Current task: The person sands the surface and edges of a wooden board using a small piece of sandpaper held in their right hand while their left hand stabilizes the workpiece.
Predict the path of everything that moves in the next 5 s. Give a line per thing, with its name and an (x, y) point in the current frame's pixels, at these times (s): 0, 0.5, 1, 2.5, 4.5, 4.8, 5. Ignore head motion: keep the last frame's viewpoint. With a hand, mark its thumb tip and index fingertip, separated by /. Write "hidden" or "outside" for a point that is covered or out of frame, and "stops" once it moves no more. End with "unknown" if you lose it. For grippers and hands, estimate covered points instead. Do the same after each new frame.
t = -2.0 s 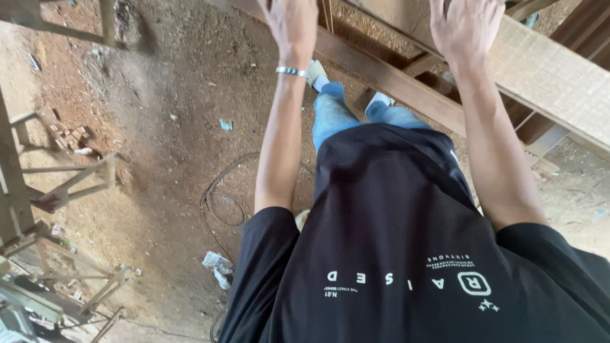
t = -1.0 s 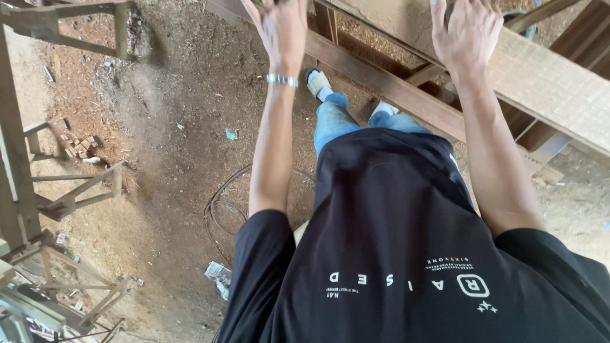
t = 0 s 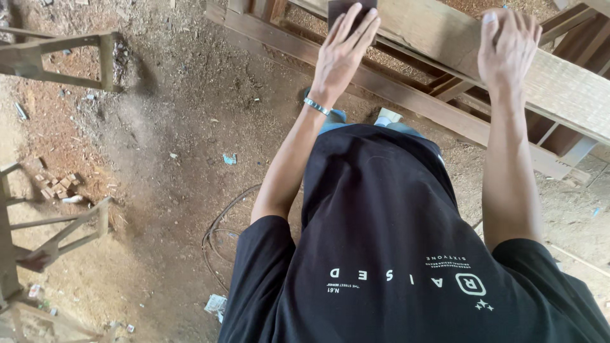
small dark piece of sandpaper: (350, 15) (354, 23) (345, 36) hidden hidden (226, 15) (232, 11)
left hand: (363, 40)/(379, 16) (343, 44)/(361, 20) (307, 39)/(306, 6) unknown
right hand: (495, 22)/(488, 24) (364, 45)/(365, 17) (341, 58)/(345, 21) (242, 31)/(245, 33) outside (212, 15)/outside (248, 21)/outside

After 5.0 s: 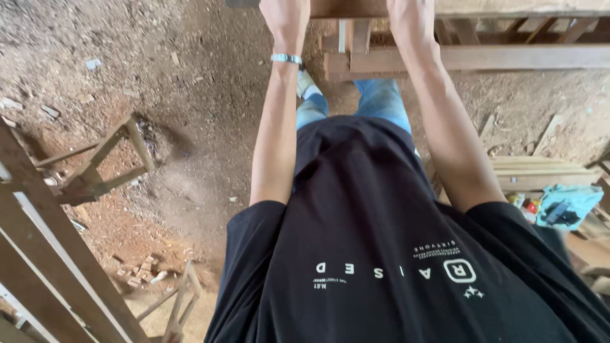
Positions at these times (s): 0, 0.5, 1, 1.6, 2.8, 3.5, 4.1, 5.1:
small dark piece of sandpaper: (406, 12) outside (415, 15) outside outside outside outside (427, 0)
left hand: outside/(293, 0) outside outside outside outside outside outside outside
right hand: (401, 18)/outside (391, 11)/outside (390, 24)/outside outside outside (384, 2)/outside outside (401, 4)/outside

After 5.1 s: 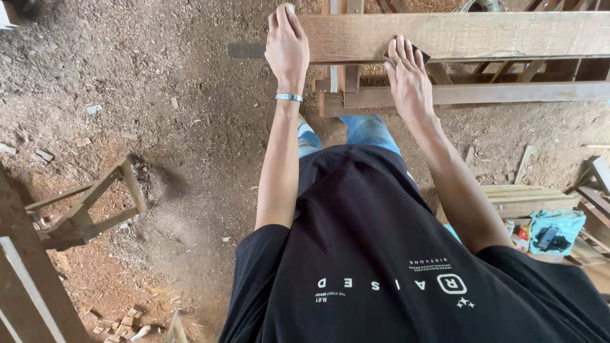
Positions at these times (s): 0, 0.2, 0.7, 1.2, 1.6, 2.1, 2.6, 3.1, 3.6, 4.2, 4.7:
small dark piece of sandpaper: (409, 54) (415, 27) (412, 52) (405, 59) (395, 52) (390, 36) (403, 47) (416, 57) (409, 59) (394, 31) (376, 42)
right hand: (388, 57)/(395, 34) (390, 32)/(397, 10) (389, 59)/(398, 35) (381, 64)/(388, 38) (368, 57)/(375, 29) (366, 48)/(368, 39) (386, 47)/(384, 30) (395, 61)/(399, 43) (384, 58)/(391, 36) (371, 39)/(372, 23) (350, 50)/(355, 26)

